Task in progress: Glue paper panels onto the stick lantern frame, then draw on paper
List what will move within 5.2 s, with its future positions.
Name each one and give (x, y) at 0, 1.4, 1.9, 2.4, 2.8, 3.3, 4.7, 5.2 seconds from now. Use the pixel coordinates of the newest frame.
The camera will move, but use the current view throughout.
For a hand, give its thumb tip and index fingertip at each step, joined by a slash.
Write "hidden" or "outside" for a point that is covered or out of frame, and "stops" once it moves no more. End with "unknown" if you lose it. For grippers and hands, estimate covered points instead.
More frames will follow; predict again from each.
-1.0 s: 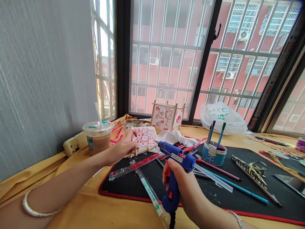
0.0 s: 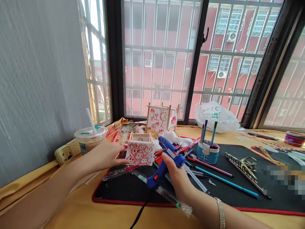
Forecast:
small stick lantern frame with cat-drawing paper panel: (140, 149) (145, 148) (140, 136) (143, 138) (146, 140) (147, 144) (147, 153) (146, 150)
left hand: (130, 161)/(121, 159) (134, 157)/(133, 154) (134, 151)/(134, 145) unknown

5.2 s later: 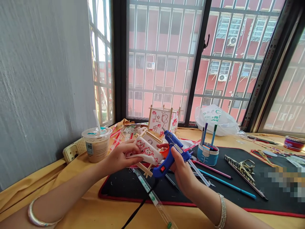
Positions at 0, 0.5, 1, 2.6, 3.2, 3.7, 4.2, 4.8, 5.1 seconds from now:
blue hot glue gun: hidden (177, 162) (167, 173) (168, 173) (160, 170) (157, 184) stops
small stick lantern frame with cat-drawing paper panel: (149, 150) (137, 137) (133, 134) (134, 135) (132, 133) (134, 138) (140, 139) (144, 141) (144, 141)
left hand: (143, 157)/(139, 158) (135, 140)/(132, 141) (132, 137)/(129, 137) (133, 138)/(130, 139) (131, 136)/(128, 136) (131, 138)/(131, 141) (135, 143)/(137, 140) (141, 148)/(139, 144) (141, 148)/(139, 145)

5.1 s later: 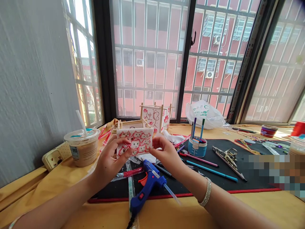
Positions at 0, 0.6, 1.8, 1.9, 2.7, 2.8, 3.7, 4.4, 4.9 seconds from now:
blue hot glue gun: (150, 181) (150, 181) (150, 181) (150, 181) (150, 181) (150, 181) (146, 178) (144, 179) (139, 159)
small stick lantern frame with cat-drawing paper panel: (134, 140) (137, 142) (138, 139) (138, 138) (130, 138) (126, 137) (120, 136) (120, 141) (122, 147)
left hand: (131, 147)/(129, 144) (137, 152)/(130, 144) (138, 151)/(135, 148) (136, 149)/(134, 148) (131, 142)/(129, 143) (127, 139)/(126, 141) (123, 142)/(122, 141) unknown
right hand: (149, 149)/(149, 144) (141, 156)/(145, 145) (147, 144)/(148, 141) (148, 144)/(148, 141) (152, 143)/(153, 143) (151, 151)/(156, 158) (152, 171)/(157, 165) (152, 185)/(155, 174) (153, 154)/(154, 156)

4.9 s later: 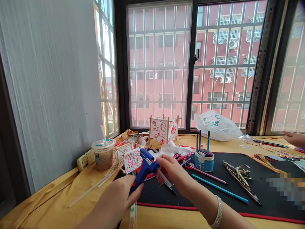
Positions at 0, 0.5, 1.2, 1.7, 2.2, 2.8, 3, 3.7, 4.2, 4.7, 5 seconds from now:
blue hot glue gun: (145, 167) (159, 168) (158, 176) (158, 178) (158, 179) (157, 181) (157, 182) (155, 181) stops
small stick lantern frame with cat-drawing paper panel: (129, 158) (129, 158) (135, 159) stops
left hand: (143, 183)/(136, 193) (144, 164)/(138, 169) (135, 163)/(137, 162) (138, 170)/(139, 165) (137, 168)/(137, 166) (139, 169)/(139, 164) (140, 169)/(139, 164) (139, 164)/(137, 164) stops
right hand: (155, 164)/(157, 165) (151, 168)/(148, 168) (149, 172)/(149, 181) (150, 176)/(151, 182) (150, 178)/(151, 184) (151, 181)/(150, 182) (151, 181)/(149, 184) (150, 179)/(149, 185) (150, 179)/(150, 183) (148, 177)/(148, 183) (148, 176)/(147, 182)

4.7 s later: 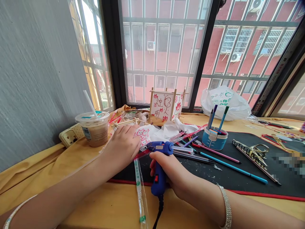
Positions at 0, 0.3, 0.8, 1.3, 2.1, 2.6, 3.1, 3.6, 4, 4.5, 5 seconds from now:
blue hot glue gun: (160, 160) (160, 160) (158, 161) (162, 158) (162, 159) (160, 162) (161, 161) (162, 160) (163, 159) (168, 159) (164, 162)
left hand: (140, 140)/(138, 140) (139, 141)/(137, 139) (141, 142)/(136, 137) (140, 145)/(136, 138) (138, 138)/(136, 138) (135, 133)/(134, 135) stops
right hand: (150, 156)/(151, 163) (151, 155)/(149, 161) (148, 157)/(147, 163) (156, 149)/(155, 153) (154, 155)/(151, 159) (153, 162)/(151, 173) (153, 160)/(153, 167) (154, 157)/(155, 164) (155, 155)/(157, 164) (157, 153)/(159, 164) (153, 159)/(154, 174)

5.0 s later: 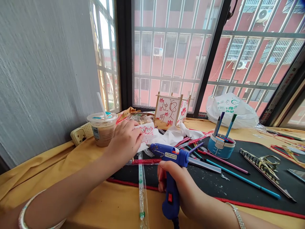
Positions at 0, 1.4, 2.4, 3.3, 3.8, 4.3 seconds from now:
blue hot glue gun: (172, 166) (173, 160) (174, 158) (173, 158) (170, 165) (169, 165)
left hand: (141, 134)/(141, 137) (142, 132)/(140, 136) (145, 143)/(140, 140) (140, 138)/(140, 139) (142, 133)/(141, 134) (141, 132)/(141, 132)
right hand: (161, 162)/(161, 177) (165, 153)/(164, 165) (167, 149)/(165, 157) (166, 149)/(164, 155) (161, 160)/(159, 175) (159, 162)/(161, 178)

